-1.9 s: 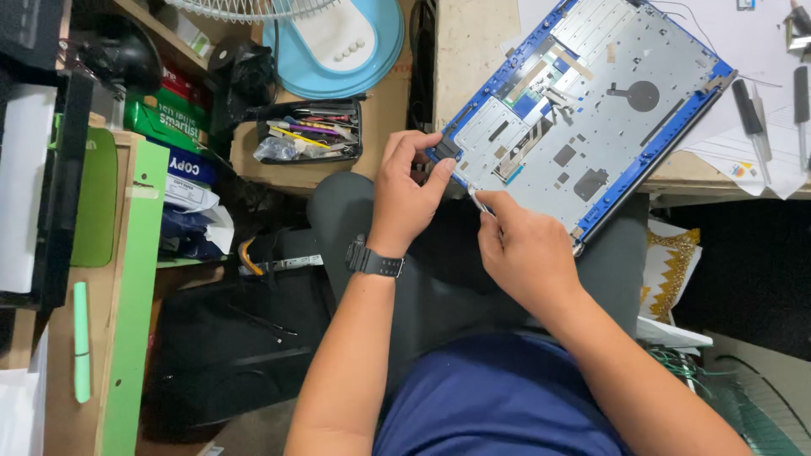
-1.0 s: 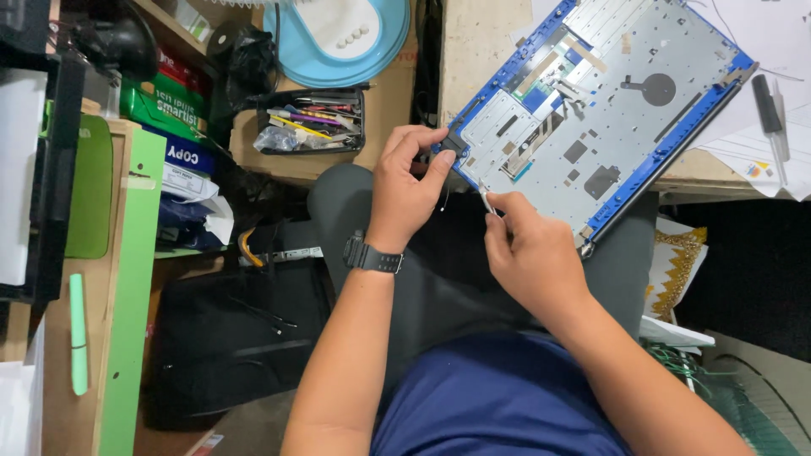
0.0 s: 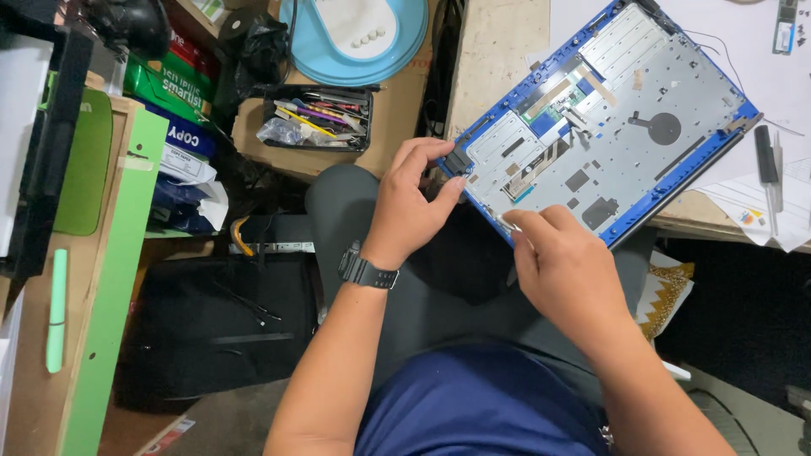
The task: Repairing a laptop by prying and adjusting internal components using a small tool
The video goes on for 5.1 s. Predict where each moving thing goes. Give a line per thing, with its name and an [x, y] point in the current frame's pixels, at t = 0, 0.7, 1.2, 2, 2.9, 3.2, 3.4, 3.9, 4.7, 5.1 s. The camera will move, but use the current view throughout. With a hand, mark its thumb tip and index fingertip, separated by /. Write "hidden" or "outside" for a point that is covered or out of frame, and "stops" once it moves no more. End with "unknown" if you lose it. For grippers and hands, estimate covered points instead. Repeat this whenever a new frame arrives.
slim silver prying tool: [509, 225] [498, 216] [496, 214] [505, 217] hidden hidden hidden hidden [512, 227] [530, 223]
right hand: [520, 235]/[510, 219] [520, 231]/[506, 218] [519, 230]/[505, 219] [518, 219]/[506, 216] [524, 218]/[506, 210] [519, 218]/[505, 209] [522, 219]/[506, 212] [520, 212]/[510, 217] [537, 239]/[508, 223] [532, 235]/[522, 212]

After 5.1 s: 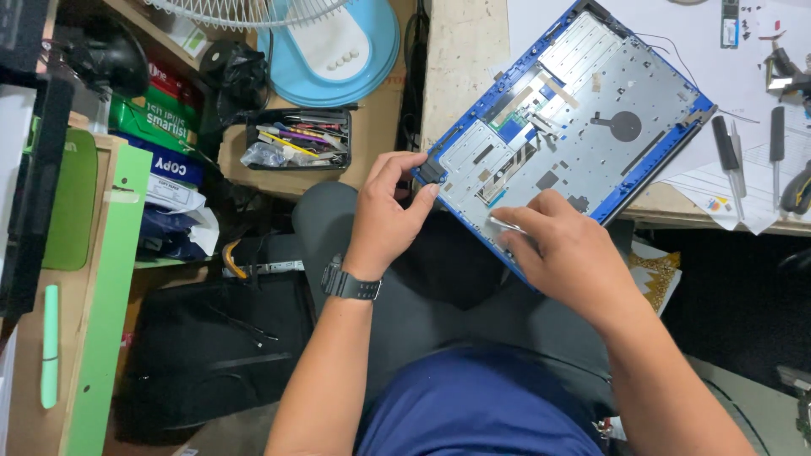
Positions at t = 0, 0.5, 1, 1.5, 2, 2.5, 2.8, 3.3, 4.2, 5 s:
blue opened laptop chassis: [568, 139] [568, 141] [564, 140] [558, 140] [558, 141] [558, 141] [559, 138] [548, 127] [562, 144] [567, 157]
slim silver prying tool: [504, 225] [508, 237] [500, 255] [493, 249] [494, 250] [491, 235] [518, 226] [596, 244] [646, 221] [642, 250]
left hand: [429, 189]/[427, 160] [441, 199]/[428, 155] [444, 203]/[428, 152] [443, 204]/[427, 153] [443, 204]/[427, 153] [443, 203]/[427, 152] [438, 199]/[426, 153] [433, 168]/[414, 136] [470, 242]/[462, 239] [492, 247]/[495, 218]
right hand: [508, 238]/[497, 216] [520, 246]/[498, 226] [501, 256]/[488, 239] [498, 255]/[482, 237] [496, 252]/[482, 238] [506, 230]/[489, 226] [515, 235]/[506, 221] [571, 245]/[582, 244] [600, 221]/[626, 211] [594, 245]/[626, 240]

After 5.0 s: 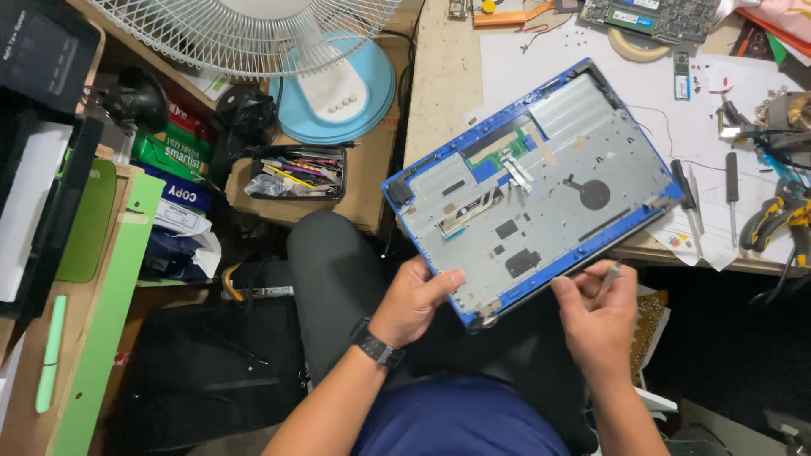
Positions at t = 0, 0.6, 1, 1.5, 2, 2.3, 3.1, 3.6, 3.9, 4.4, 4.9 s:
blue opened laptop chassis: [532, 195] [483, 231] [477, 225] [474, 223] [467, 230] [482, 224] [476, 222] stops
slim silver prying tool: [606, 284] [636, 294] [612, 294] [642, 270] [639, 236] [626, 208] [664, 209] [630, 189] [607, 203] [660, 218] [619, 195]
left hand: [461, 276]/[467, 249] [393, 267]/[400, 254] [394, 256]/[405, 240] [389, 250]/[399, 236] [375, 252]/[386, 232] [379, 246]/[387, 226] [379, 234]/[386, 215] stops
right hand: [562, 278]/[591, 274] [589, 282]/[629, 271] [573, 288]/[607, 276] [621, 261]/[635, 239] [600, 234]/[622, 218] [611, 216]/[615, 229] [644, 217]/[635, 212] [616, 205]/[617, 186] [602, 215]/[597, 194] [646, 232]/[635, 217] [618, 212]/[608, 211]

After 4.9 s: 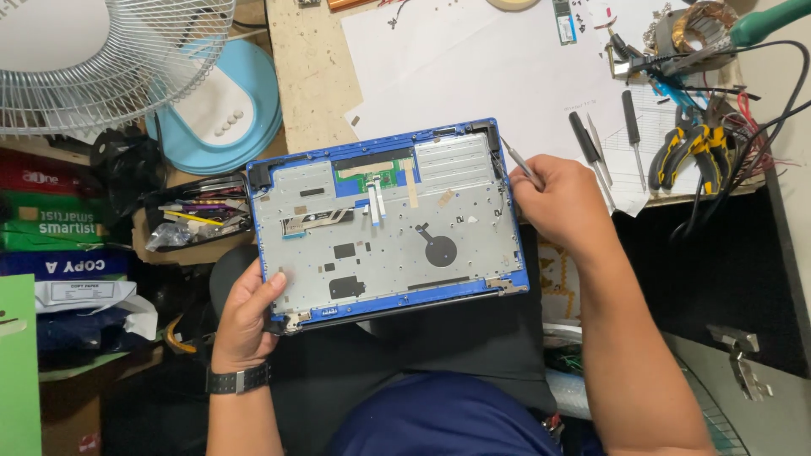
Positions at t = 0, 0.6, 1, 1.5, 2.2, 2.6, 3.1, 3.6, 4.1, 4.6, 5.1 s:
blue opened laptop chassis: [388, 224] [389, 224] [386, 225] [383, 225] [380, 229] [380, 230] [360, 257] [373, 217] [384, 189] [381, 186] [374, 192]
slim silver prying tool: [522, 165] [525, 157] [531, 149] [530, 196] [519, 112] [489, 103] [508, 175] [516, 256] [514, 246] [512, 237] [478, 265]
left hand: [282, 272]/[290, 246] [290, 276]/[293, 248] [286, 275]/[289, 244] [276, 266]/[282, 238] [291, 329]/[303, 265] [360, 304]/[342, 267] [272, 276]/[280, 255] [302, 199]/[297, 177] [320, 174]/[292, 156] [321, 175]/[290, 157] [307, 254]/[277, 215]
right hand: [524, 183]/[517, 183] [529, 172]/[528, 192] [522, 171]/[514, 184] [513, 215]/[507, 201] [514, 127]/[497, 108] [488, 120]/[470, 117] [491, 196]/[471, 192] [495, 251]/[486, 228] [497, 238]/[491, 217] [494, 236]/[488, 216] [471, 278]/[469, 258]

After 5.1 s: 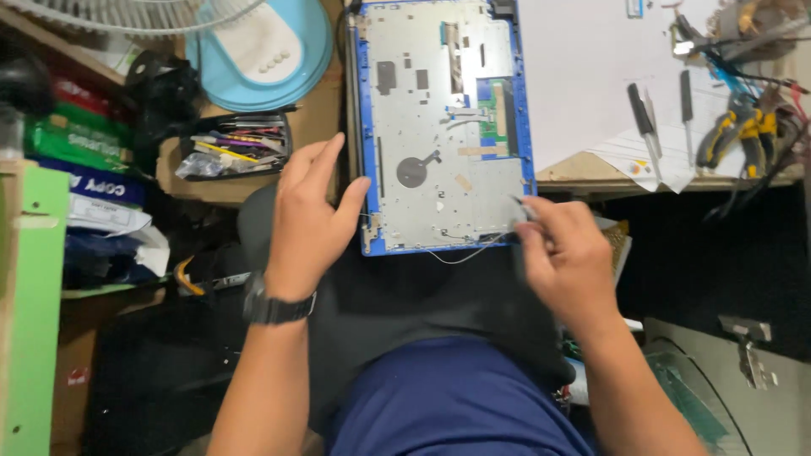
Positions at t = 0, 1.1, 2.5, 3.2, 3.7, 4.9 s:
slim silver prying tool: [528, 213] [493, 261] [484, 250] stops
left hand: [362, 180]/[340, 135] [436, 222]/[456, 223] [461, 233]/[453, 243] [454, 247]/[453, 247] [452, 242]/[458, 259] [456, 241]/[465, 248]
right hand: [519, 226]/[520, 204] [509, 270]/[495, 259] [511, 261]/[493, 251] stops

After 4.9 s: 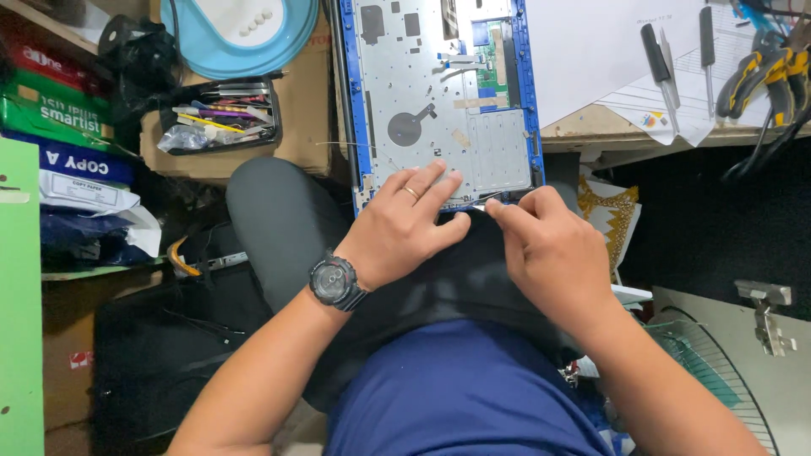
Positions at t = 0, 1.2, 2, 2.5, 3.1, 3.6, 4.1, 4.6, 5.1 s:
left hand: [454, 203]/[464, 210] [454, 206]/[460, 198] [456, 204]/[462, 199] [456, 202]/[460, 198] stops
right hand: [513, 217]/[494, 211] [505, 219]/[491, 205] [507, 217]/[489, 210] [505, 219]/[492, 207] [505, 219]/[493, 211] [504, 217]/[490, 214] [494, 217]/[484, 217] stops

